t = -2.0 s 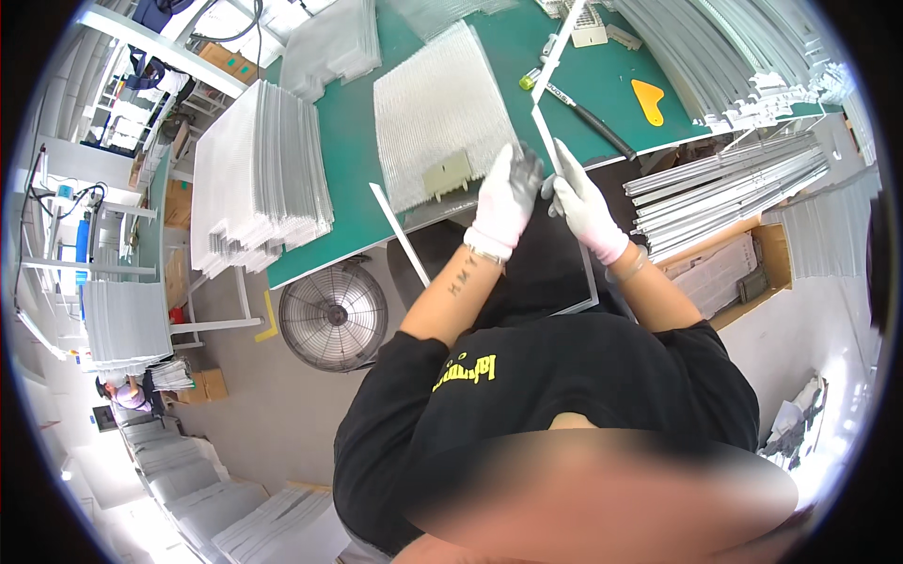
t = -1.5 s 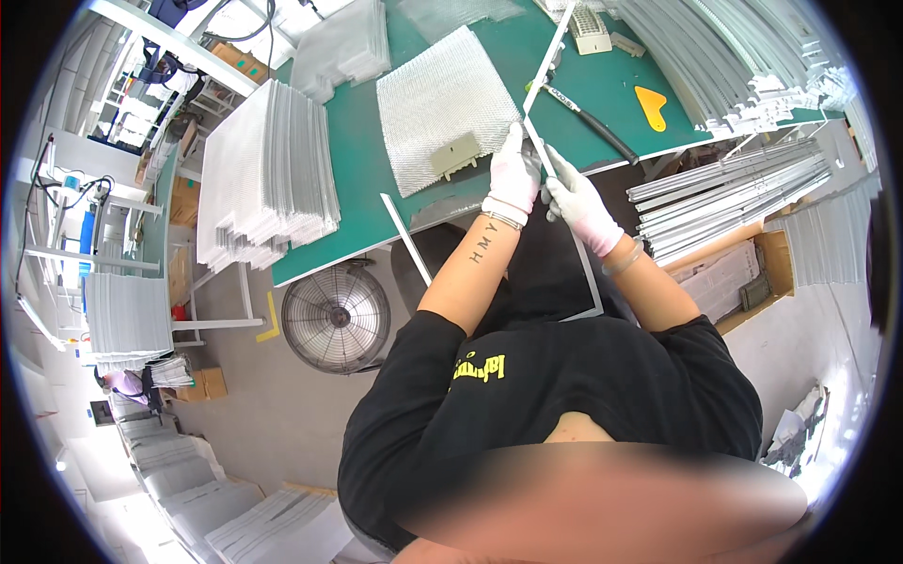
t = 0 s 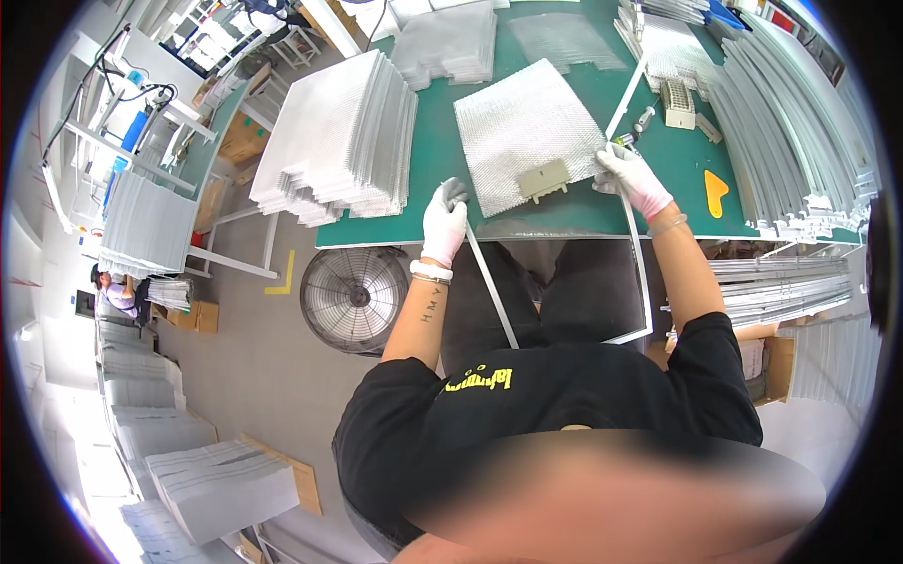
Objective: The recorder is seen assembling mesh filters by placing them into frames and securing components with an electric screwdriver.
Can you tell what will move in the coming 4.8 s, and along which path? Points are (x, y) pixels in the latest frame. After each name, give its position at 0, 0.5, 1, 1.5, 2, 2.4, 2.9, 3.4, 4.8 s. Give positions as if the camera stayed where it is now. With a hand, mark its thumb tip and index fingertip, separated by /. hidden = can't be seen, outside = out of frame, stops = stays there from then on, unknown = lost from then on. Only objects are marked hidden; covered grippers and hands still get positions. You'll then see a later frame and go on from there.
aluminium filter frame: (635, 247) (644, 256) (635, 241) (608, 183) (607, 155) (614, 163) (617, 154) (614, 165) (630, 202)
layered mesh panel with latch: (529, 137) (537, 130) (470, 108) outside outside outside (516, 57) (525, 104) (549, 236)
left hand: (464, 199)/(457, 179) (479, 193)/(472, 170) (431, 245)/(418, 209) (419, 114)/(416, 104) (439, 91)/(435, 88) (451, 109)/(447, 106) (450, 122)/(442, 94) (468, 146)/(464, 130) (476, 226)/(478, 209)
right hand: (597, 150)/(591, 153) (620, 155)/(608, 145) (620, 174)/(609, 143) (599, 72)/(617, 85) (621, 66)/(634, 79) (616, 94)/(635, 109) (629, 95)/(627, 67) (617, 125)/(615, 104) (688, 266)/(682, 237)

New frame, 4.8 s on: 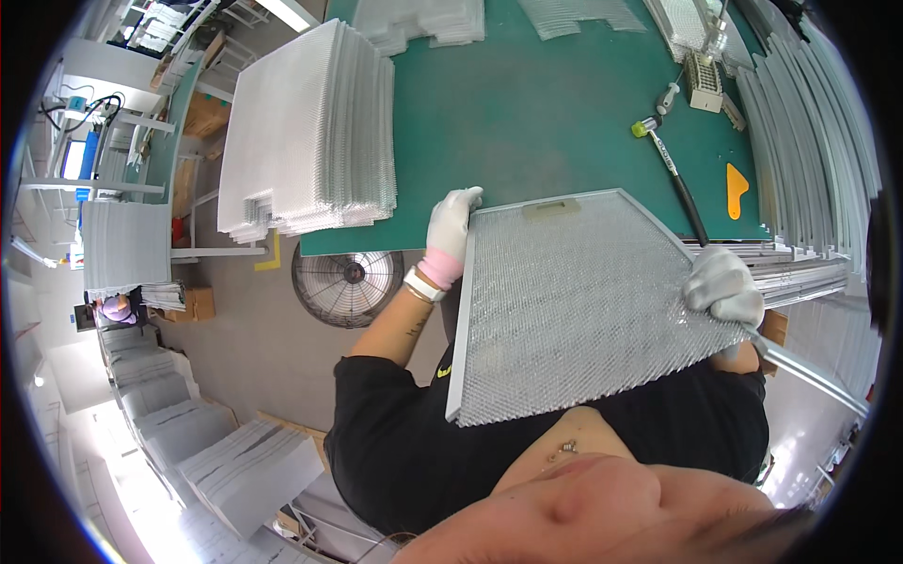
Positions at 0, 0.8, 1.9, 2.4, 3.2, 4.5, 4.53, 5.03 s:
aluminium filter frame: (663, 230) (680, 182) (669, 176) (671, 170) (585, 100) (500, 64) (500, 64) (539, 57)
layered mesh panel with latch: (578, 303) (577, 155) (568, 122) (573, 123) (581, 159) (539, 144) (538, 144) (548, 137)
left hand: (481, 215)/(482, 195) (448, 151)/(442, 121) (416, 85)/(422, 62) (422, 111)/(419, 108) (453, 137)/(443, 115) (423, 88)/(381, 63) (420, 91)/(383, 61) (427, 100)/(388, 80)
right hand: (713, 350)/(715, 313) (737, 112)/(718, 111) (711, 103)/(704, 74) (703, 89)/(718, 51) (716, 139)/(673, 80) (624, 83)/(545, 43) (623, 84)/(543, 44) (697, 82)/(673, 22)

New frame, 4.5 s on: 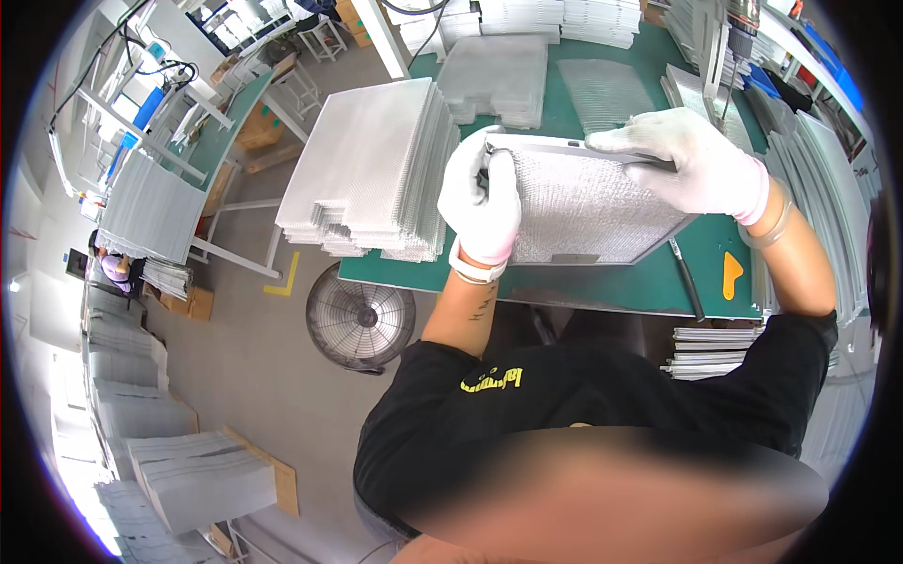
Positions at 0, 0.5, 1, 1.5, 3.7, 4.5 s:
aluminium filter frame: (564, 147) (590, 145) (495, 135) (573, 141) (567, 123) (544, 108)
layered mesh panel with latch: (581, 206) (589, 201) (664, 219) (574, 175) (552, 147) (549, 147)
mallet with black handle: (681, 265) (681, 265) (684, 256) (767, 236) (678, 249) (678, 249)
electric screwdriver with screw feeder: (739, 28) (739, 28) (739, 28) (739, 28) hidden (704, 64)
left hand: (499, 156)/(480, 126) (501, 165)/(482, 141) (664, 178)/(690, 173) (683, 211)/(698, 164) (677, 200)/(670, 180) (674, 203)/(675, 193)
right hand: (641, 168)/(598, 136) (689, 166)/(676, 126) (683, 279)/(689, 265) (757, 286)/(764, 243) unknown

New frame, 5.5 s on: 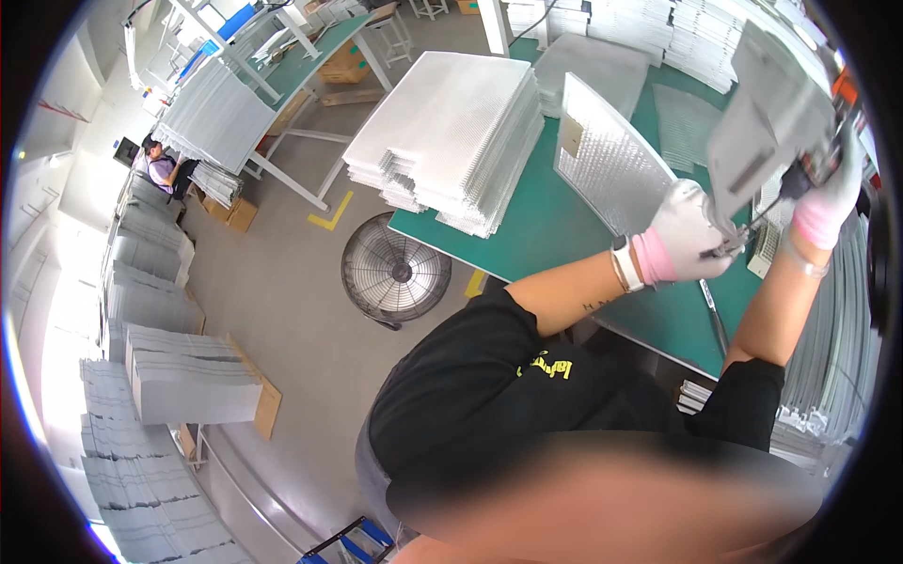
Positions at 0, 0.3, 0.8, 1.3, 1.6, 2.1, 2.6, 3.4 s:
aluminium filter frame: (628, 127) (586, 261) (608, 307) (646, 339) (646, 346) (649, 355) (655, 337) (657, 336)
layered mesh panel with latch: (617, 166) (586, 261) (606, 311) (639, 359) (638, 364) (644, 371) (648, 360) (646, 358)
electric screwdriver with screw feeder: (815, 155) (820, 147) (800, 178) (743, 226) (730, 237) (736, 235) (806, 224) (785, 234)
left hand: (722, 259)/(717, 242) (557, 351)/(554, 342) (602, 253)/(607, 221) (614, 326)/(617, 309) (615, 337)/(630, 313) (624, 345)/(640, 320) (628, 329)/(636, 305) (632, 326)/(632, 305)

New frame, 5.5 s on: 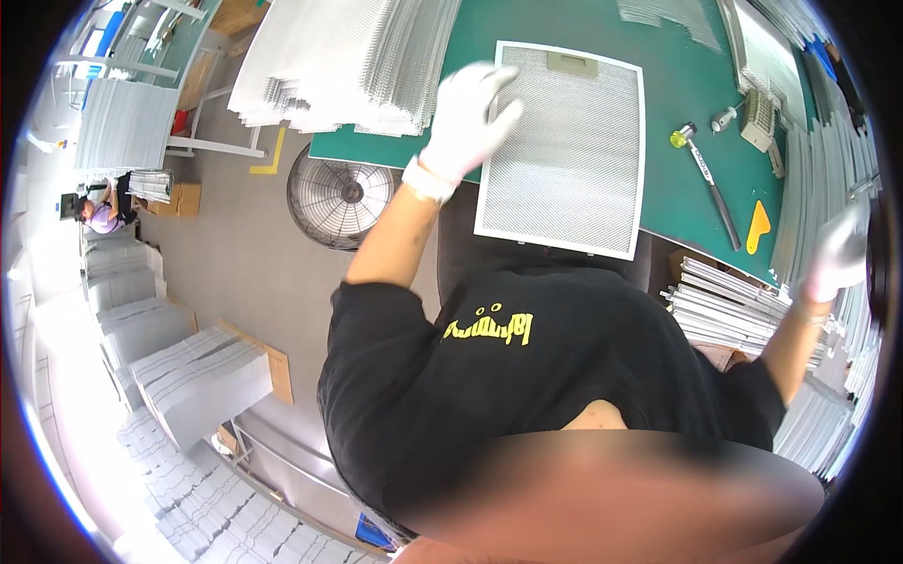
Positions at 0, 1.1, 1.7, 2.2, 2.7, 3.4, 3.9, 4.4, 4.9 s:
aluminium filter frame: (562, 151) (566, 150) (683, 208) hidden hidden hidden hidden hidden hidden
layered mesh panel with latch: (562, 151) (566, 150) (683, 208) hidden hidden hidden hidden hidden hidden
mallet with black handle: (708, 180) (571, 70) (696, 124) stops
notched silver mesh sheet: (310, 42) (310, 42) (310, 42) (310, 42) (327, 7) (595, 12) (569, 96) (570, 73) (570, 73)
left hand: (517, 106)/(511, 75) (485, 219)/(494, 215) (515, 169)/(523, 149) (335, 95)/(293, 86) (335, 64)/(282, 53) (538, 188)/(497, 126) (553, 134)/(544, 90) (553, 143)/(544, 98) (555, 141)/(545, 97)

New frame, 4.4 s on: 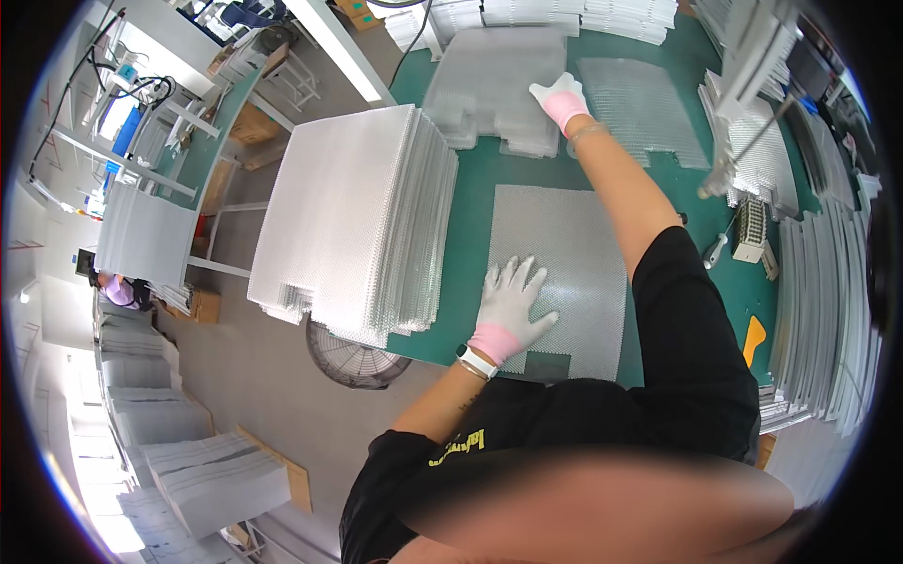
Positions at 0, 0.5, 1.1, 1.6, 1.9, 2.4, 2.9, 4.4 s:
notched silver mesh sheet: (560, 279) (560, 279) (560, 279) (560, 279) (557, 275) (556, 267) (555, 267) (597, 285)
thin notched mesh sheet: (497, 85) (499, 77) (528, 63) (554, 262) (554, 264) (554, 259) (554, 260) (598, 281)
thin notched mesh sheet: (642, 110) (642, 110) (642, 110) (642, 110) (642, 110) (642, 110) (642, 110) (658, 98)
left hand: (551, 313)/(541, 268) (553, 312)/(542, 267) (554, 293)/(539, 250) (513, 314)/(471, 269) (513, 304)/(478, 259) (510, 302)/(484, 260) (504, 302)/(495, 256) (609, 112)/(598, 101)
right hand: (534, 87)/(561, 80) (540, 52)/(555, 45) (612, 48)/(609, 10) (622, 325)/(626, 291) (613, 320)/(621, 286) (607, 319)/(615, 286) (625, 241)/(627, 224) (647, 79)/(658, 77)

